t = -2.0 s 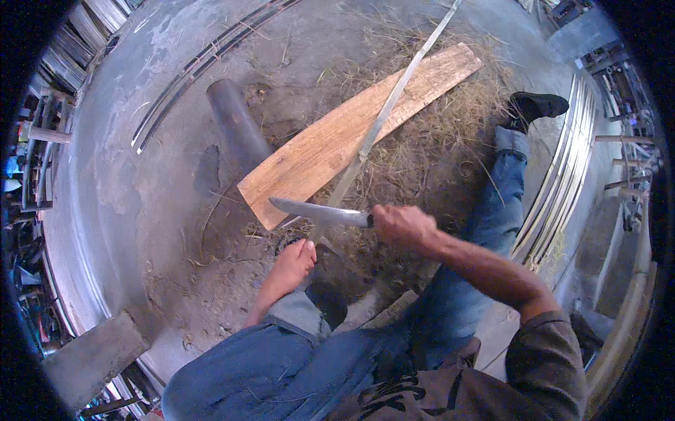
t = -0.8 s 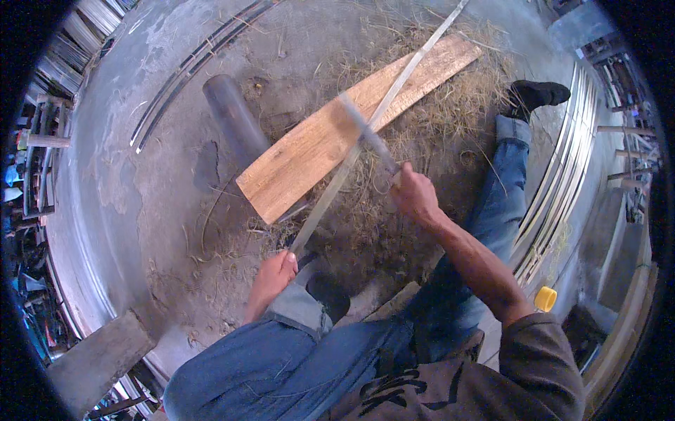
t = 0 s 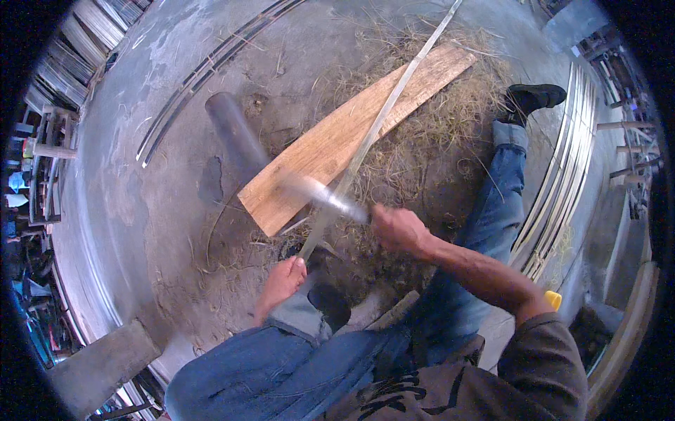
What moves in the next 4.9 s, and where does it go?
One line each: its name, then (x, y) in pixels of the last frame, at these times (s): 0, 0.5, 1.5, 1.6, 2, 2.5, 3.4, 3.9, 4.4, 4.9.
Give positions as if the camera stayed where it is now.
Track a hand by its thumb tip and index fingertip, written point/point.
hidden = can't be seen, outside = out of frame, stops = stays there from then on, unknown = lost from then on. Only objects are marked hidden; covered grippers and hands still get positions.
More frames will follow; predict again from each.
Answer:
large steel knife: (337, 202) (349, 194) (354, 201) (385, 144) (356, 180) (399, 140) (346, 187) (378, 168) (364, 185) (373, 171)
long thin bamboo strip: (368, 139) (378, 138) (387, 133) (372, 140) (375, 133) (384, 140) (377, 134) (380, 140) stops
left hand: (301, 261)/(302, 276) (298, 270)/(298, 284) (293, 268)/(294, 284) (286, 275)/(288, 292) (283, 275)/(284, 290) (279, 279)/(280, 292) (282, 263)/(289, 277) (286, 264)/(286, 279) (292, 266)/(291, 281) (291, 269)/(291, 282)
right hand: (388, 216)/(392, 211) (404, 192)/(405, 188) (415, 191)/(418, 189) (408, 193)/(412, 190) (403, 198)/(405, 196) (419, 181)/(421, 181) (393, 211)/(396, 206) (414, 201)/(420, 198) (413, 196)/(415, 190) (414, 189)/(418, 184)

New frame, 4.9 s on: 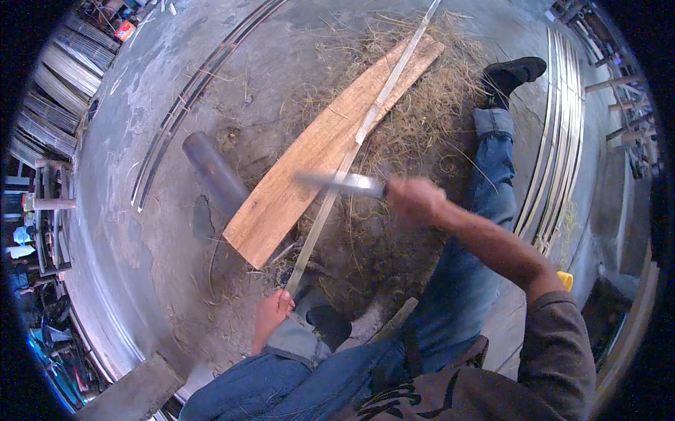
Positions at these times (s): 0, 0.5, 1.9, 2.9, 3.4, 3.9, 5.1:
large steel knife: (353, 184) (371, 150) (361, 171) (319, 227) (311, 207) (356, 165) (343, 181)
long thin bamboo strip: (351, 153) (357, 147) (358, 144) (363, 132) (343, 148) (344, 150) (346, 156)
left hand: (286, 292)/(289, 304) (283, 291)/(287, 303) (277, 300)/(276, 300) (276, 290)/(268, 284) (275, 266)/(287, 276) (274, 286)/(281, 298) (298, 258)/(307, 270)
right hand: (398, 195)/(401, 190) (406, 181)/(407, 177) (406, 192)/(411, 189) (375, 228)/(372, 225) (355, 233)/(360, 224) (390, 202)/(396, 195) (382, 215)/(384, 211)

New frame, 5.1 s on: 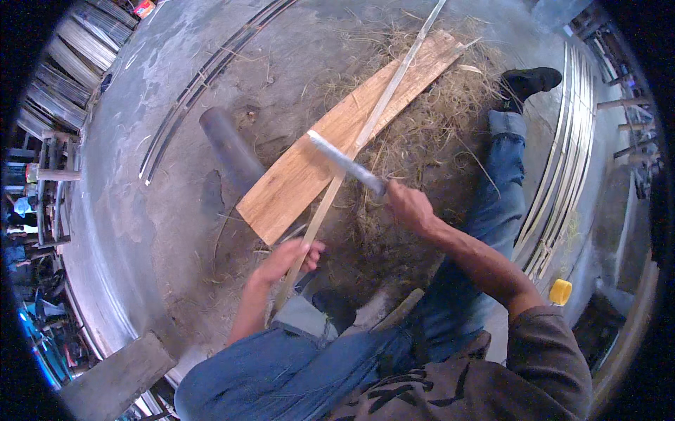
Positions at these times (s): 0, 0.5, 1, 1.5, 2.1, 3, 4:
large steel knife: (353, 167) (354, 163) (356, 157) (356, 153) (348, 180) (340, 178) (336, 188)
left hand: (306, 240)/(313, 253) (309, 229)/(313, 245) (313, 230)/(318, 245) (316, 230)/(320, 246) (310, 239)/(314, 255) (314, 227)/(319, 240) (321, 226)/(323, 240)
right hand: (390, 203)/(392, 199) (390, 205)/(396, 198) (390, 191)/(395, 187) (390, 190)/(396, 184) (403, 175)/(406, 172) (379, 216)/(383, 210) (383, 205)/(389, 194)

